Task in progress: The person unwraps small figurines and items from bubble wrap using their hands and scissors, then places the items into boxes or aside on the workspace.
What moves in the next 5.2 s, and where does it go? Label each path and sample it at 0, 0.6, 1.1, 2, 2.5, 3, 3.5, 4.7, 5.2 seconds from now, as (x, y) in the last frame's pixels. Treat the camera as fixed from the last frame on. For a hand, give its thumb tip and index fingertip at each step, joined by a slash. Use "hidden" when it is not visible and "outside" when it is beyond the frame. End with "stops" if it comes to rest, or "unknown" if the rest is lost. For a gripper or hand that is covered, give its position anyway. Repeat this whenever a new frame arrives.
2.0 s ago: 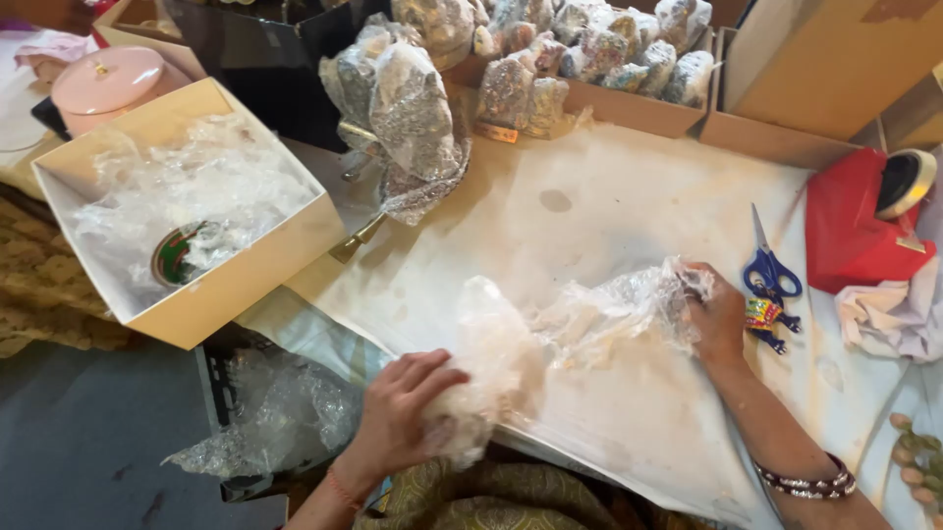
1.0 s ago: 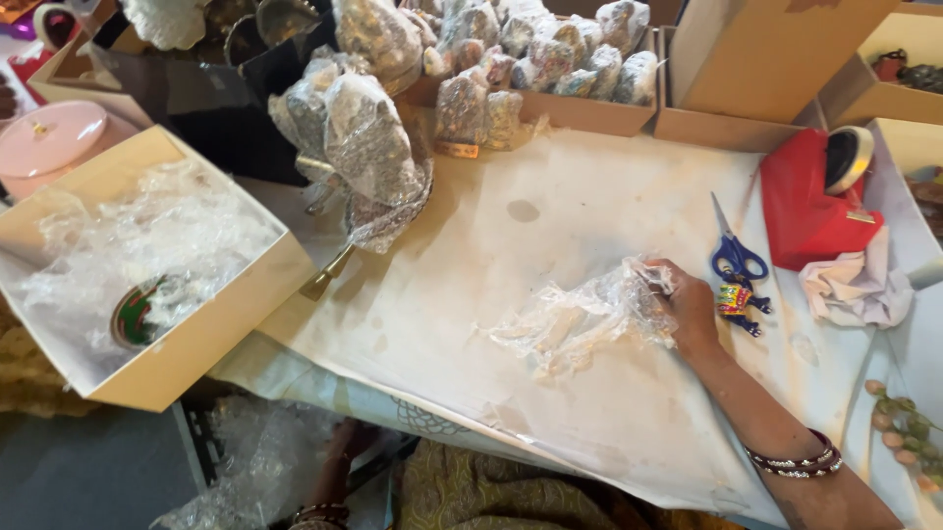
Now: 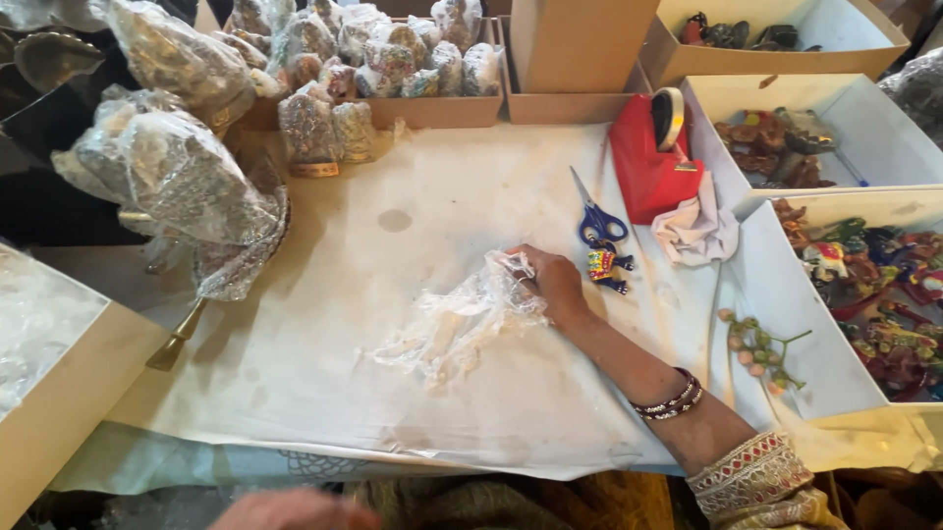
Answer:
crumpled clear plastic wrap sheet: (460, 319) (517, 271) (498, 262) (501, 249) (501, 256) (501, 262) (518, 268) (499, 254) (550, 252)
left hand: outside/(337, 518) (510, 286)/(505, 225) (478, 245)/(481, 228) (446, 220)/(463, 234) (455, 229)/(451, 214) (451, 221)/(459, 233) (493, 268)/(495, 240) (476, 241)/(481, 252) (487, 262)/(490, 261)
right hand: (512, 272)/(509, 256) (562, 243)/(558, 221) (580, 236)/(550, 207) (553, 244)/(555, 210) (544, 242)/(534, 238) (568, 226)/(584, 194) (554, 244)/(550, 231) (554, 254)/(541, 247) (612, 206)/(604, 219)

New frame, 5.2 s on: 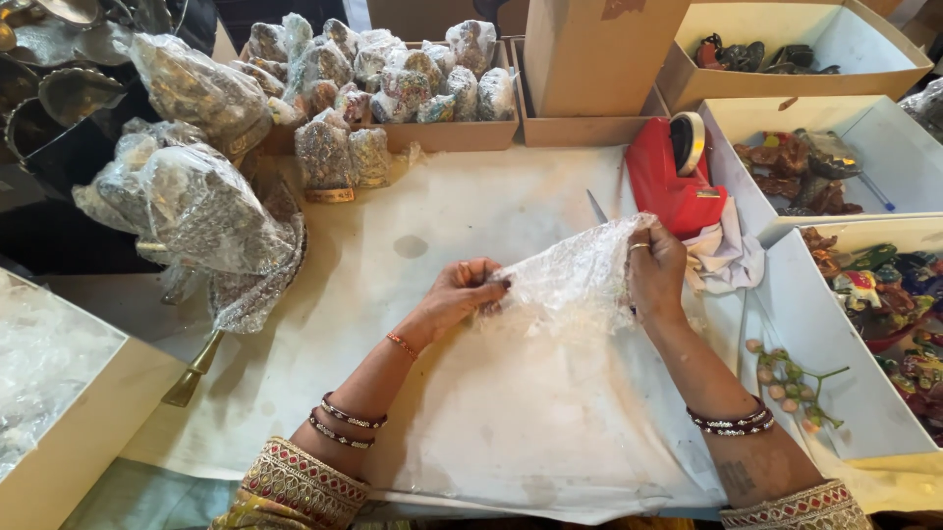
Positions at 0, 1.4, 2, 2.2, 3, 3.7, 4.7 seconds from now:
crumpled clear plastic wrap sheet: (572, 277) (517, 292) (532, 277) (528, 277) (530, 259) (520, 301) (516, 297)
left hand: (507, 287)/(509, 286) (498, 268)/(494, 272) (475, 252)/(479, 261) (454, 244)/(460, 253) (490, 280)/(473, 232) (511, 299)/(505, 246) (508, 274)/(503, 267)
right hand: (635, 229)/(627, 242) (547, 279)/(554, 256) (592, 252)/(586, 265) (586, 250)/(583, 268) (595, 237)/(593, 252) (545, 295)/(549, 295) (548, 281)/(553, 278)

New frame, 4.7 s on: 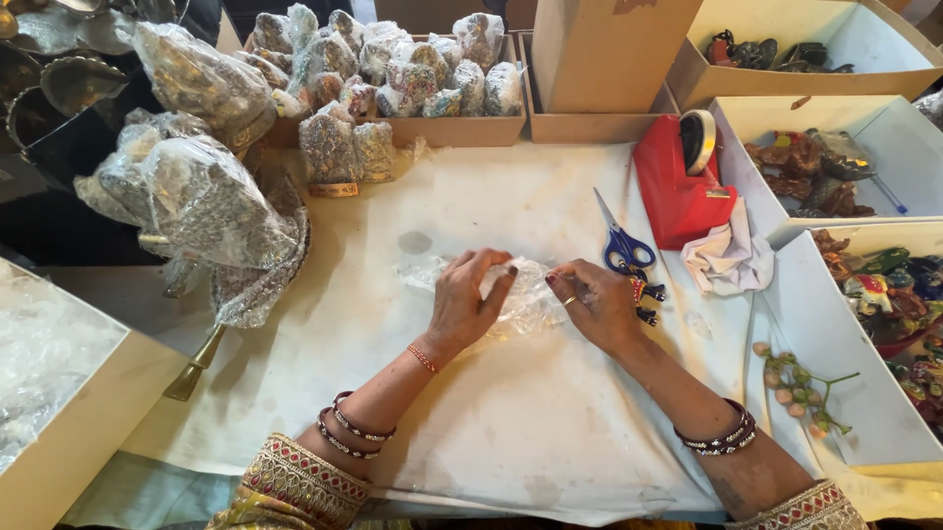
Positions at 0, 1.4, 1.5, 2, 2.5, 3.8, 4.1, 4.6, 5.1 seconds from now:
crumpled clear plastic wrap sheet: (519, 294) (524, 292) (524, 291) (495, 283) (493, 284) (470, 280) (479, 293) (477, 294) (509, 298)
blue-handled scissors: (622, 238) (622, 238) (622, 238) (617, 239) (577, 250) (546, 273) (534, 285) (537, 278) (545, 286)
left hand: (511, 271)/(506, 264) (520, 283)/(510, 276) (518, 280)/(508, 273) (500, 258)/(487, 252) (494, 256)/(485, 252) (463, 238)/(462, 242) (487, 254)/(488, 254) (485, 254)/(485, 255) (509, 278)/(502, 271)
right hand: (552, 279)/(557, 276) (570, 271)/(564, 260) (572, 271)/(562, 257) (600, 268)/(617, 273) (596, 275)/(602, 254) (549, 308)/(548, 287) (542, 326)/(541, 294) (554, 310)/(539, 287) (527, 321)/(529, 280)

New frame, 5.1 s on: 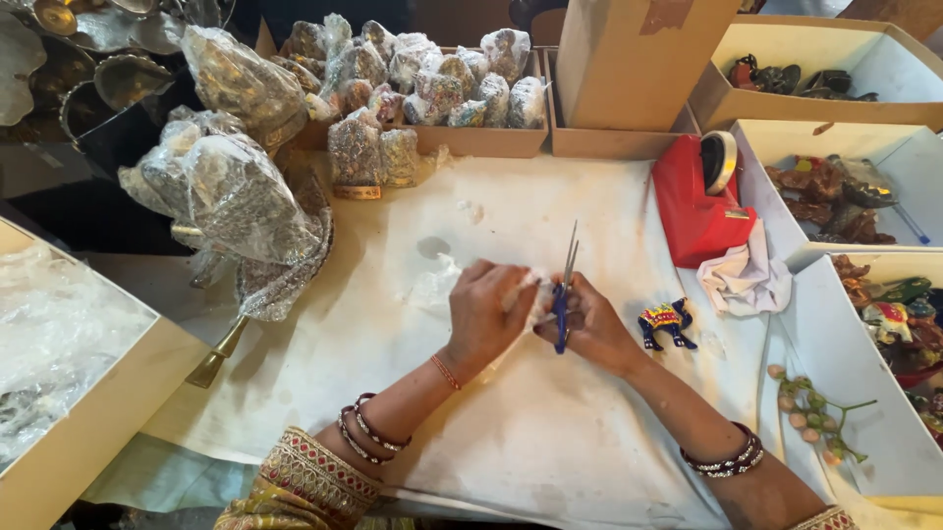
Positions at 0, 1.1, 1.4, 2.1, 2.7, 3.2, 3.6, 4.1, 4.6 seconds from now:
crumpled clear plastic wrap sheet: (528, 302) (552, 320) (552, 319) (534, 284) (545, 296) (479, 250) (505, 274) (499, 274) (502, 285)
blue-handled scissors: (563, 291) (607, 268) (605, 266) (607, 263) (602, 269) (565, 279) (556, 289) stops
left hand: (529, 281)/(523, 274) (541, 323)/(542, 294) (567, 341)/(563, 273) (521, 277)/(513, 259) (541, 322)/(542, 288) (480, 237)/(493, 238) (510, 259)/(515, 270) (497, 247)/(500, 243) (508, 256)/(514, 260)
right hand: (543, 325)/(547, 285) (576, 294)/(589, 262) (581, 288)/(597, 263) (569, 293)/(583, 266) (565, 296)/(576, 265) (556, 317)/(572, 277) (546, 329)/(562, 285) (551, 321)/(567, 283) (548, 329)/(563, 288)

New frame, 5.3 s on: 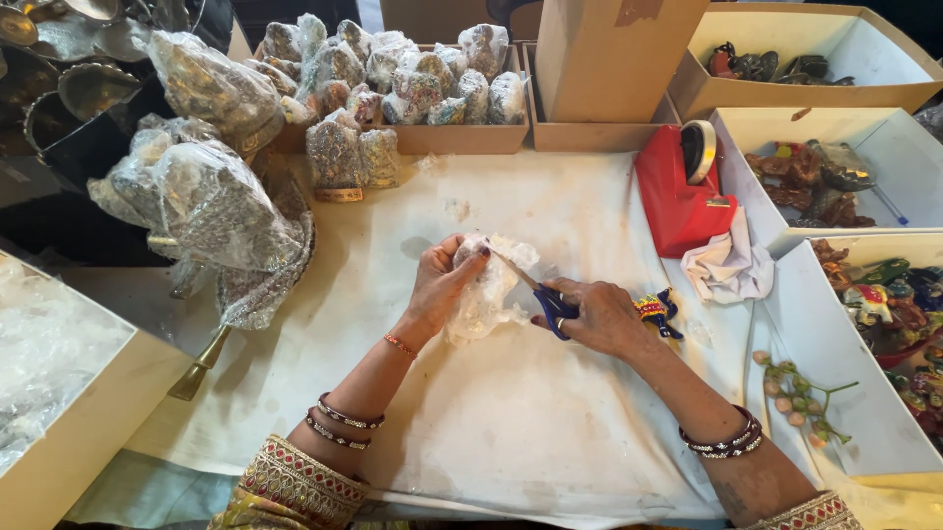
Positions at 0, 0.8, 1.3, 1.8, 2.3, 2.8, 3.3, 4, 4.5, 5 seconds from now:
crumpled clear plastic wrap sheet: (486, 287) (487, 295) (472, 281) (514, 294) (536, 279) (507, 276) (536, 287) (523, 300) (513, 296) (459, 267)
blue-handled scissors: (539, 291) (539, 292) (543, 281) (560, 296) (611, 259) (610, 259) (555, 311) (575, 292) (566, 272) (532, 296)
left hand: (484, 252)/(485, 252) (489, 258)/(488, 265) (456, 232)/(456, 243) (505, 268)/(506, 255) (494, 269)/(480, 230) (456, 240)/(448, 221) (533, 302)/(516, 248) (512, 289)/(519, 271) (514, 274)/(516, 274) (443, 222)/(447, 231)
right hand: (535, 324)/(546, 289) (534, 320)/(542, 287) (541, 315)/(556, 277) (530, 304)/(560, 265) (586, 264)/(612, 240) (580, 259)/(610, 232) (548, 297)/(562, 277) (556, 289)/(575, 267) (545, 291)/(560, 252) (531, 335)/(539, 293)

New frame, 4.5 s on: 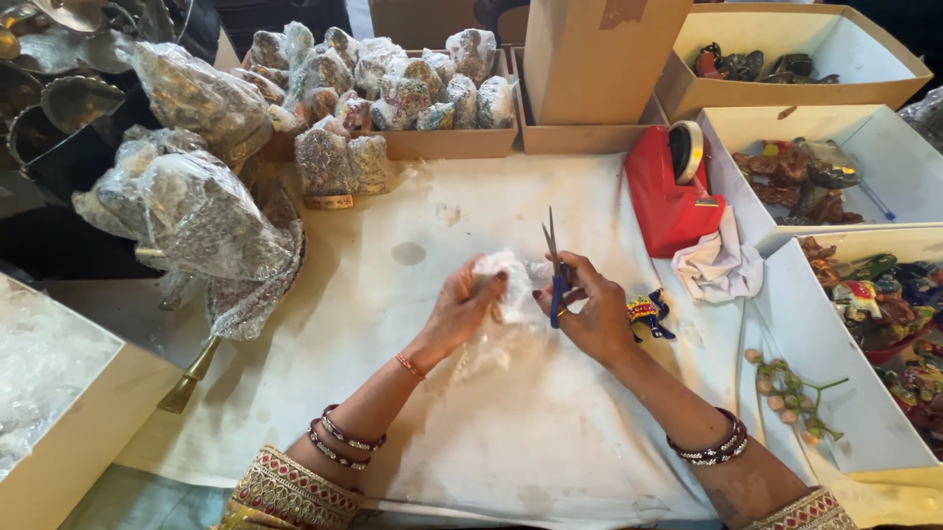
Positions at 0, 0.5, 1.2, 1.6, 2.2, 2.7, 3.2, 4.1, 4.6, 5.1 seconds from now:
crumpled clear plastic wrap sheet: (505, 299) (451, 271) (467, 283) (473, 283) (487, 298) (487, 299) (487, 314) (523, 298) (511, 304) (530, 285)
blue-handled scissors: (557, 274) (524, 298) (525, 302) (529, 297) (529, 298) (531, 298) (529, 299) (596, 260) (588, 265) (621, 247)
left hand: (505, 277)/(508, 277) (434, 227)/(438, 236) (468, 248)/(469, 245) (465, 248)/(468, 244) (492, 276)/(496, 276) (473, 254)/(478, 265) (487, 267)/(493, 279) (527, 305)/(508, 267) (487, 263)/(492, 283) (520, 311)/(509, 299)
right hand: (537, 293)/(551, 255) (524, 337)/(531, 295) (520, 336)/(532, 293) (524, 331)/(535, 295) (525, 335)/(534, 295) (527, 336)/(535, 294) (525, 333)/(533, 295) (554, 279)/(567, 258) (549, 287)/(559, 264) (578, 265)/(593, 244)

